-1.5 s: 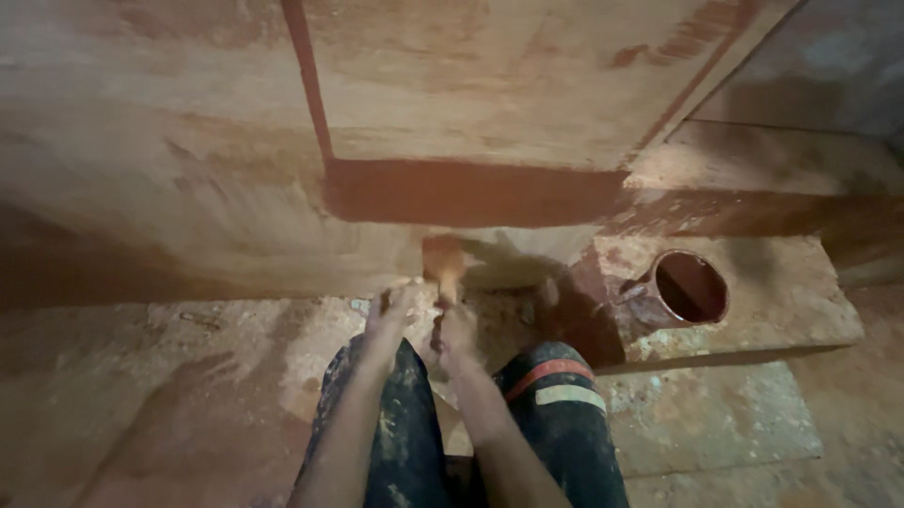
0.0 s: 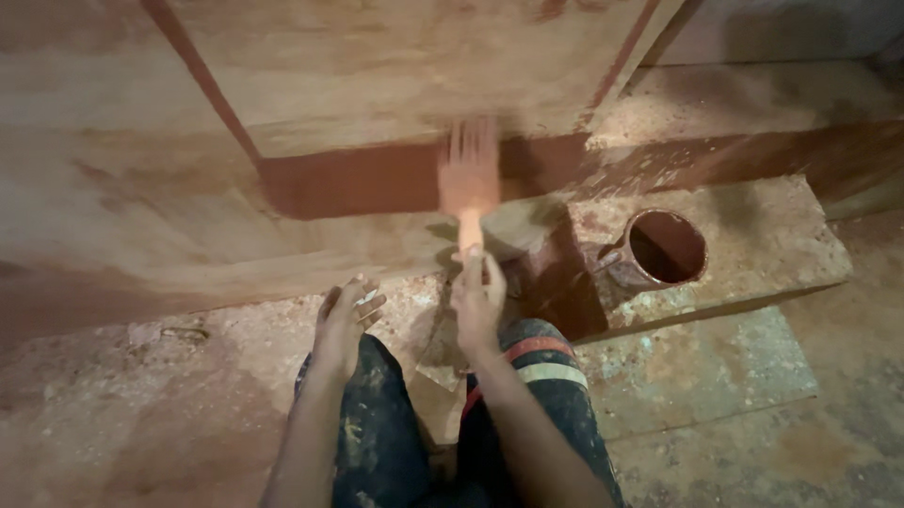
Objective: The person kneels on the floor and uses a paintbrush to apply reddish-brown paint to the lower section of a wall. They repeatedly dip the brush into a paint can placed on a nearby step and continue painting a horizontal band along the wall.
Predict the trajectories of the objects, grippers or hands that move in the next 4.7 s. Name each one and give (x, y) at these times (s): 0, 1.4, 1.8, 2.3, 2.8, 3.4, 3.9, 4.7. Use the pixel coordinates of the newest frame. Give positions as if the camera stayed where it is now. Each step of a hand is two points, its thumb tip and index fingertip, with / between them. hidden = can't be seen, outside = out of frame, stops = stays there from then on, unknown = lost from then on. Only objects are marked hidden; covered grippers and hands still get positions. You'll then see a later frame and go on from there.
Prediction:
wooden-handled paintbrush: (469, 200) (533, 197) (524, 244) (534, 249) (548, 233) (553, 228) (570, 220) (725, 251)
left hand: (355, 285)/(361, 282) (363, 286)/(370, 285) (368, 287)/(371, 286) (372, 287)/(375, 289) (381, 290)/(387, 282) (405, 280)/(411, 273) (476, 308)/(463, 301) (626, 292)/(602, 259)
right hand: (474, 260)/(458, 267) (536, 250)/(520, 255) (523, 265)/(534, 263) (540, 257)/(545, 265) (558, 249)/(558, 251) (558, 251)/(545, 268) (576, 249)/(576, 247) (764, 285)/(770, 264)

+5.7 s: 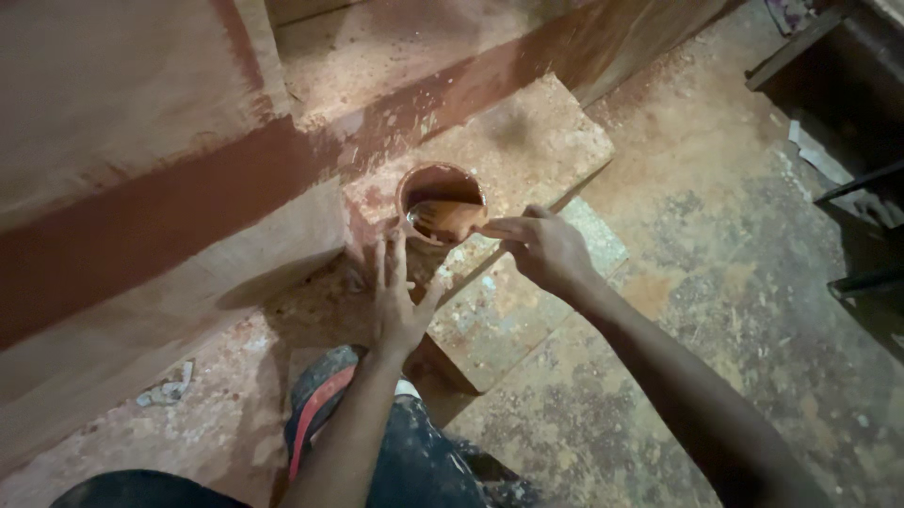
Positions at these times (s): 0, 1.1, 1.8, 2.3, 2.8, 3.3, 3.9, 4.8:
wooden-handled paintbrush: (469, 222) outside outside outside outside outside outside outside
left hand: (442, 279)/(396, 231) outside/(29, 438) outside outside outside outside outside outside
right hand: (507, 244)/(485, 228) outside/(23, 472) outside outside outside outside outside outside

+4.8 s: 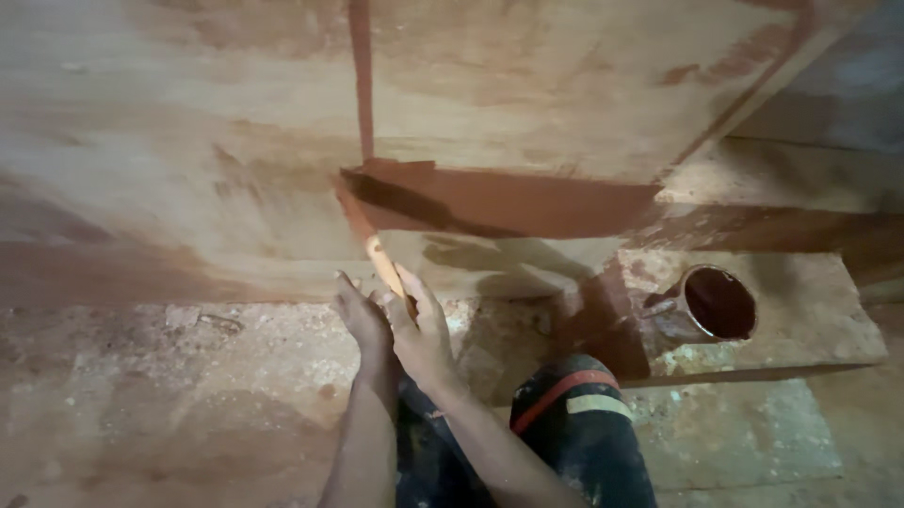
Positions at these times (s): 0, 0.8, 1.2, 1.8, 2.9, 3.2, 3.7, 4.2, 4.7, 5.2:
wooden-handled paintbrush: (373, 244) (468, 247) (457, 246) (424, 249) (530, 253) (507, 246) (454, 243) (503, 250) (558, 256) (519, 249)
left hand: (341, 278)/(348, 274) (365, 276)/(371, 281) (365, 287)/(372, 283) (697, 507)/outside (450, 278)/(451, 279) (414, 284)/(413, 288) (413, 276)/(419, 281) (497, 287)/(504, 290) (537, 288)/(542, 299) (505, 285)/(514, 287)
right hand: (389, 296)/(393, 268) (464, 303)/(470, 279) (449, 298)/(461, 275) (432, 304)/(436, 276) (516, 306)/(525, 282) (496, 299)/(505, 272) (457, 300)/(462, 277) (509, 304)/(510, 278) (546, 307)/(558, 281) (518, 303)/(524, 275)

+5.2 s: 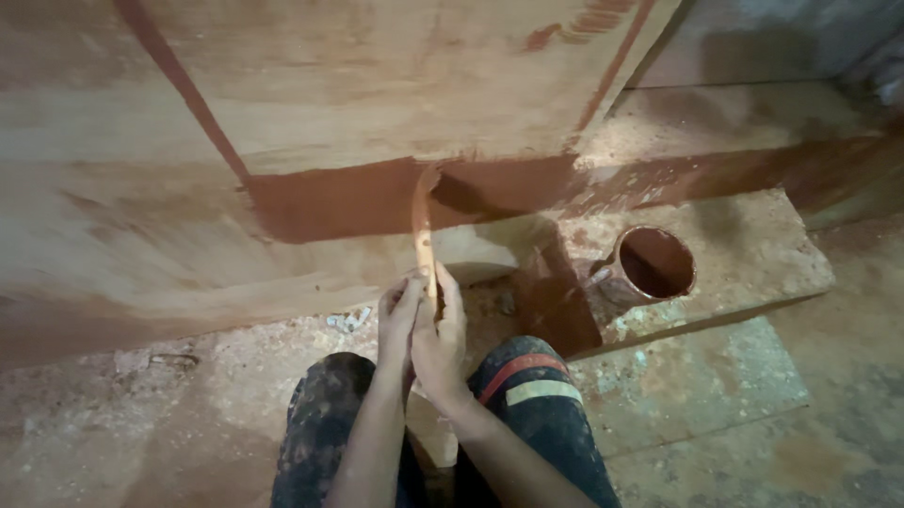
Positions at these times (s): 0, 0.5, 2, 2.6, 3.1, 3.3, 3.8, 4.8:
wooden-handled paintbrush: (424, 237) (398, 248) (393, 253) (478, 229) (465, 226) (450, 231) (428, 235) (437, 233)
left hand: (420, 276)/(431, 276) (390, 286)/(405, 287) (335, 288)/(364, 286) (343, 286)/(366, 289) (343, 285)/(367, 288) (351, 285)/(368, 289) (366, 281)/(375, 284) (374, 282)/(382, 286)
right hand: (425, 295)/(430, 264) (404, 299)/(412, 264) (402, 303)/(408, 265) (464, 279)/(481, 247) (453, 280)/(469, 246) (440, 286)/(454, 251) (435, 287)/(442, 256) (428, 289)/(444, 250)

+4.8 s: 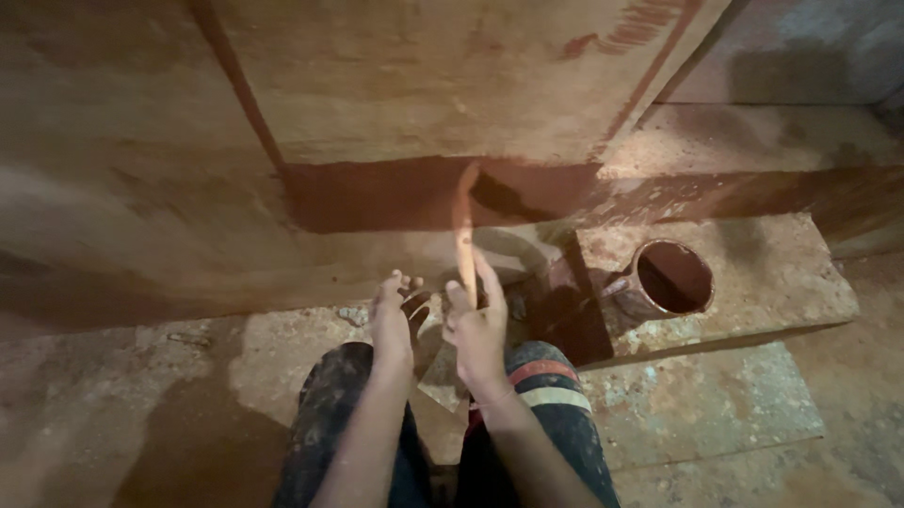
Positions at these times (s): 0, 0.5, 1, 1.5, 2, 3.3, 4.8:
wooden-handled paintbrush: (463, 233) (463, 236) (530, 231) (422, 245) (538, 234) (535, 235) (513, 230)
right hand: (450, 288)/(468, 250) (464, 281)/(470, 253) (512, 271)/(529, 250) (441, 292)/(444, 263) (519, 274)/(536, 254) (519, 270)/(534, 251) (503, 277)/(515, 254)

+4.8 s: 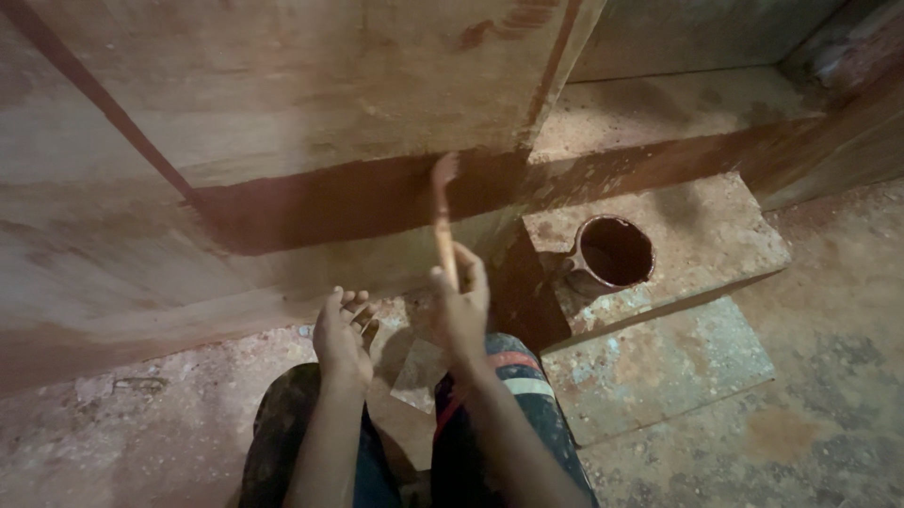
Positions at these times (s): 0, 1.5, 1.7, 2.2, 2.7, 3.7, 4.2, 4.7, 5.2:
wooden-handled paintbrush: (442, 226) (464, 223) (537, 214) (405, 231) (573, 212) (532, 199) (467, 208) (373, 248) (553, 208)
left hand: (338, 291)/(348, 297) (339, 291)/(350, 297) (338, 292)/(349, 297) (337, 292)/(345, 296) (334, 292)/(345, 297) (339, 293)/(349, 300) (337, 297)/(348, 300) (347, 302)/(357, 306) (368, 302)/(376, 306)
right hand: (439, 275)/(449, 250) (465, 262)/(470, 237) (520, 253)/(533, 232) (424, 277)/(422, 249) (549, 235)/(564, 222) (527, 237)/(543, 215) (478, 259)/(477, 252) (417, 292)/(401, 272) (543, 252)/(551, 231)

